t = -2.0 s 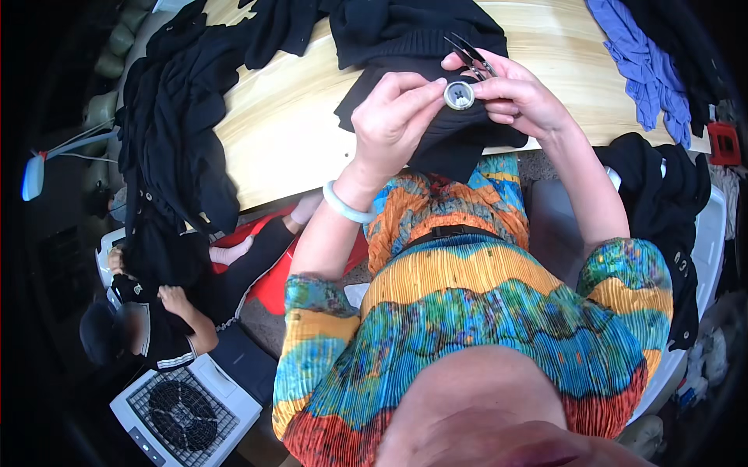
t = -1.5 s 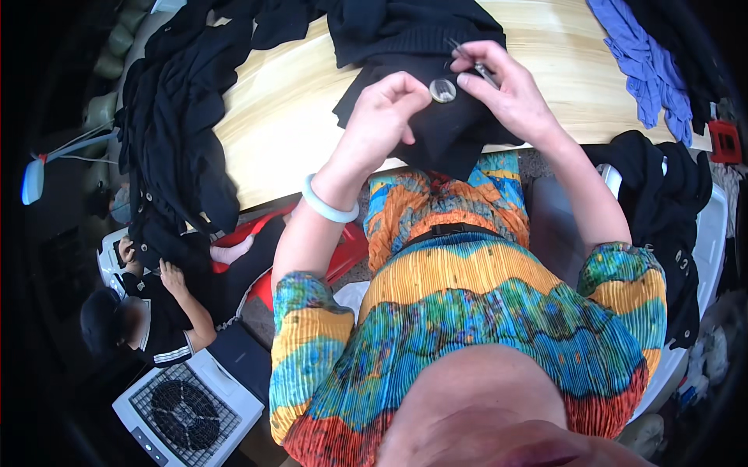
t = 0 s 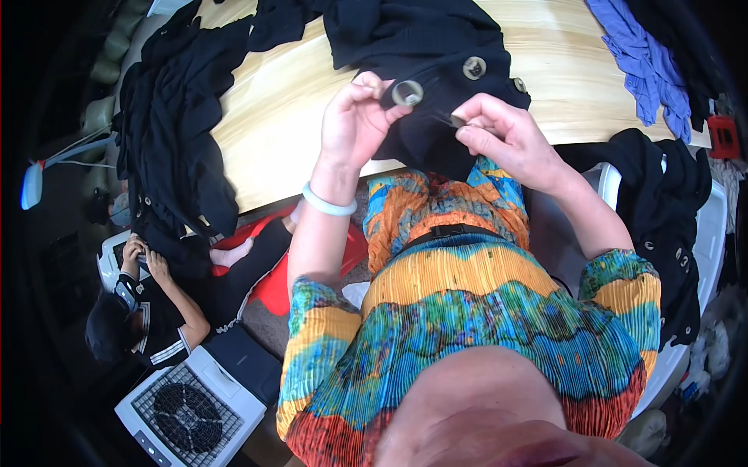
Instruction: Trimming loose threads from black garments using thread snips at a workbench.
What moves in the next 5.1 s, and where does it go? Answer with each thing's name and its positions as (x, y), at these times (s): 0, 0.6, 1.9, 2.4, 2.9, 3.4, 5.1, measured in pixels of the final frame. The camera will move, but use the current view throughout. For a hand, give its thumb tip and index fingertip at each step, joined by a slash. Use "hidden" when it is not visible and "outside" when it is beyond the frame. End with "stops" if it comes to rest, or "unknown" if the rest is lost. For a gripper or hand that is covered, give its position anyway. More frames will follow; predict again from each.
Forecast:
metal thread snips: (453, 120) (535, 64) (563, 54) (442, 18) hidden hidden (432, 38)
black buttoned cardigan: (423, 61) (416, 78) (440, 43) outside outside hidden hidden
left hand: (365, 86)/(371, 90) (200, 145)/(205, 146) outside outside (485, 110)/(479, 87) outside unknown
right hand: (463, 133)/(458, 126) (522, 72)/(517, 69) (542, 56)/(539, 23) (377, 43)/outside unknown

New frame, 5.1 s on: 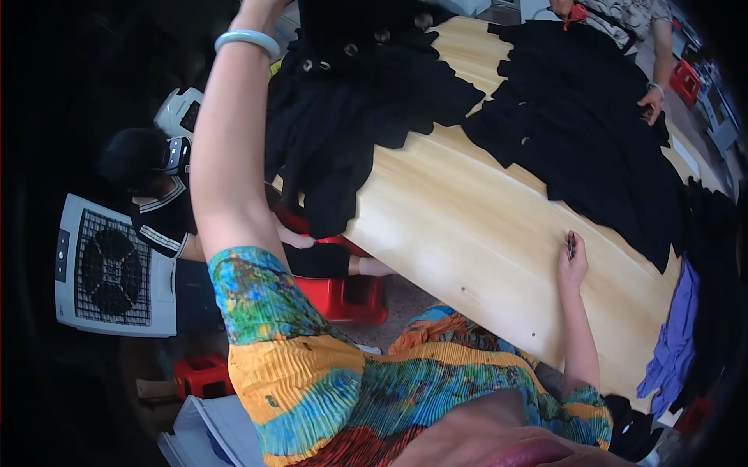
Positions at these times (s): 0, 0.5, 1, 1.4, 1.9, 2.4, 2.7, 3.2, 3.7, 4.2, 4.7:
metal thread snips: (572, 245) (646, 270) hidden hidden hidden hidden hidden (607, 302) (611, 298) (594, 345) (579, 317)
black buttoned cardigan: (348, 29) (409, 71) (559, 240) (523, 169) (539, 264) (538, 370) (537, 281) (526, 277) (545, 288) (536, 318) (539, 324)
right hand: (566, 246)/(572, 234) (620, 257)/(654, 216) (667, 229)/(695, 193) (720, 287)/(730, 244) unknown

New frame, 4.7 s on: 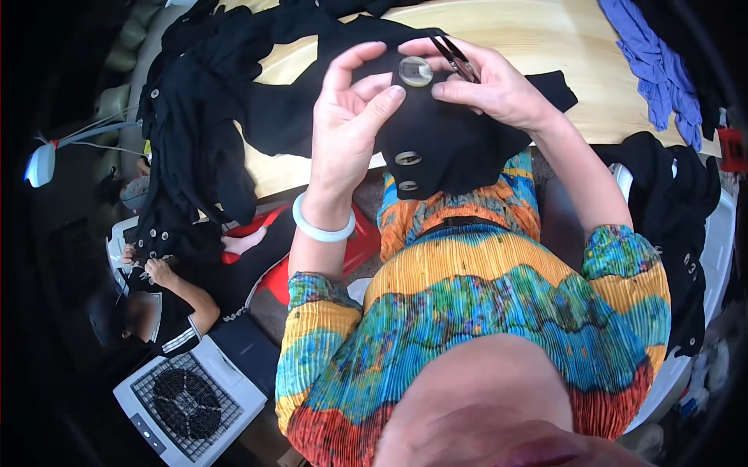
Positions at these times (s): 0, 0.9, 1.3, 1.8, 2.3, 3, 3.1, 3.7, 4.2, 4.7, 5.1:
metal thread snips: (456, 58) (442, 74) (442, 70) (447, 72) (446, 73) (448, 76) (448, 76) (439, 76) (433, 87) (463, 68) (479, 43)
left hand: (400, 92)/(387, 52) (403, 93)/(401, 74) (401, 84)/(399, 78) (388, 77)/(396, 78) (411, 91)/(408, 77) (410, 88)/(409, 82) (406, 86)/(405, 82) (402, 78)/(408, 85) (410, 75)/(415, 78) (337, 83)/(337, 80) (423, 100)/(416, 72)
right hand: (440, 92)/(409, 52) (430, 95)/(411, 49) (429, 91)/(412, 50) (435, 90)/(417, 52) (435, 93)/(417, 58) (436, 93)/(419, 59) (435, 92)/(418, 59) (440, 91)/(443, 59) (441, 94)/(446, 79) (451, 79)/(458, 48) (463, 64)/(457, 38)

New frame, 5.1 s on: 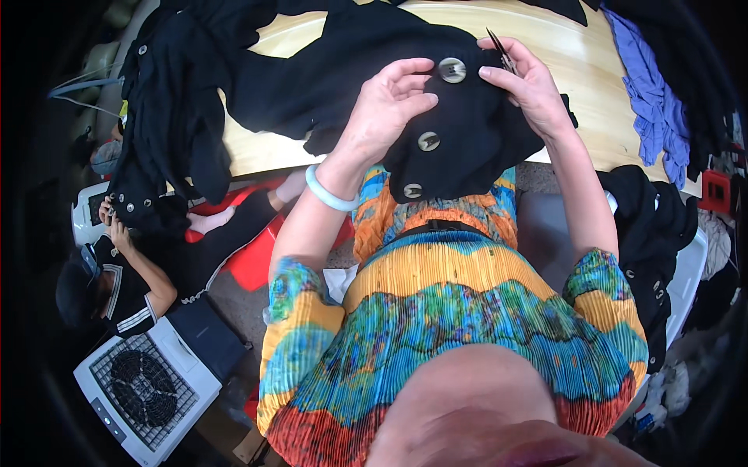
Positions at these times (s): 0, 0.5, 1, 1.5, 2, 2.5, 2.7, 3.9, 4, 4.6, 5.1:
metal thread snips: (504, 54) (484, 69) (476, 60) (451, 99) (462, 99) (496, 67) (483, 80) (467, 94) (470, 89) (475, 99) (479, 85)
left hand: (435, 98)/(432, 68) (445, 93)/(445, 78) (428, 80)/(429, 84) (422, 74)/(426, 75) (432, 82)/(434, 85) (328, 70)/(328, 70) (411, 154)/(404, 144) (425, 99)/(430, 76) (421, 93)/(430, 72) (433, 113)/(438, 96) (405, 99)/(413, 99)
right hand: (484, 71)/(482, 44) (470, 79)/(459, 48) (463, 67)/(472, 41) (463, 107)/(454, 117) (465, 90)/(453, 99) (497, 71)/(493, 66) (465, 92)/(480, 54) (453, 106)/(453, 59) (449, 103)/(454, 52) (462, 108)/(460, 64) (464, 106)/(463, 74)

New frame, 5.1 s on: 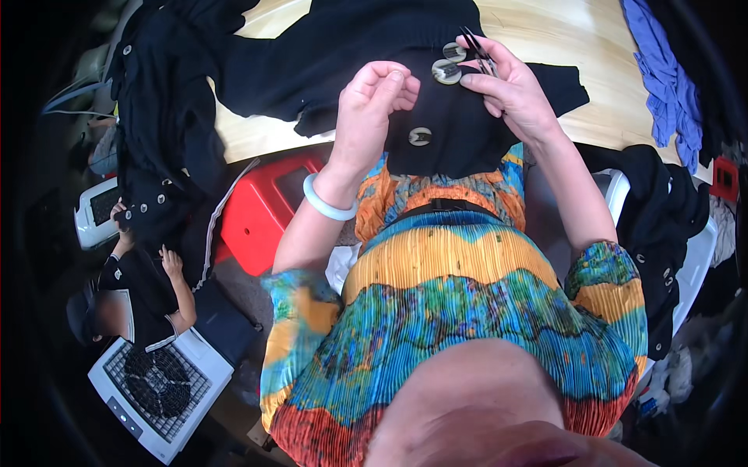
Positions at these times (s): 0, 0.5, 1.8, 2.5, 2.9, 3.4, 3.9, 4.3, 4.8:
metal thread snips: (480, 55) (477, 55) (443, 99) (507, 62) (485, 79) (500, 37) (532, 32) (487, 69) (476, 53)
left hand: (399, 72)/(408, 72) (432, 95)/(423, 76) (424, 89)/(426, 92) (405, 102)/(402, 74) (413, 99)/(411, 72) (404, 87)/(423, 89) (429, 97)/(433, 64) (428, 80)/(429, 61) (452, 86)/(435, 74)
right hand: (465, 78)/(463, 43) (462, 82)/(457, 50) (458, 99)/(449, 111) (519, 66)/(497, 69) (470, 100)/(462, 51) (484, 61)/(483, 33) (509, 34)/(500, 8) (471, 81)/(448, 32) (457, 73)/(452, 37)

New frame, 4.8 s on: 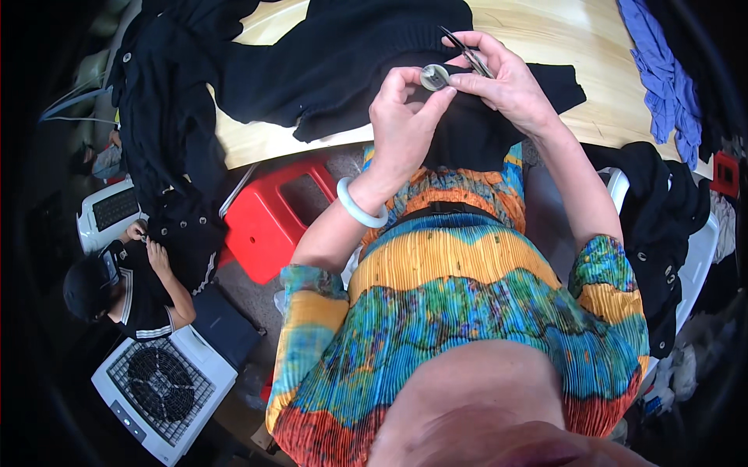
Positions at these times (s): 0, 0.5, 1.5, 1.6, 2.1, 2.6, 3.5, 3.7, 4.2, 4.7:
metal thread snips: (470, 55) (473, 53) (469, 54) (467, 55) (470, 56) (460, 116) (463, 104) (490, 68) (503, 26) (494, 29)
left hand: (448, 88)/(430, 77) (426, 84)/(432, 85) (461, 117)/(431, 96) (459, 113)/(432, 96) (431, 95)/(428, 98) (424, 89)/(429, 94) (390, 82)/(394, 85) (389, 79)/(397, 80) (425, 95)/(404, 69) (430, 96)/(422, 97)
right hand: (452, 75)/(446, 39) (462, 77)/(452, 44) (458, 79)/(446, 50) (455, 79)/(445, 51) (459, 80)/(446, 51) (481, 119)/(461, 127) (477, 102)/(461, 101) (473, 84)/(468, 44) (481, 53)/(475, 9) (473, 53)/(468, 20)

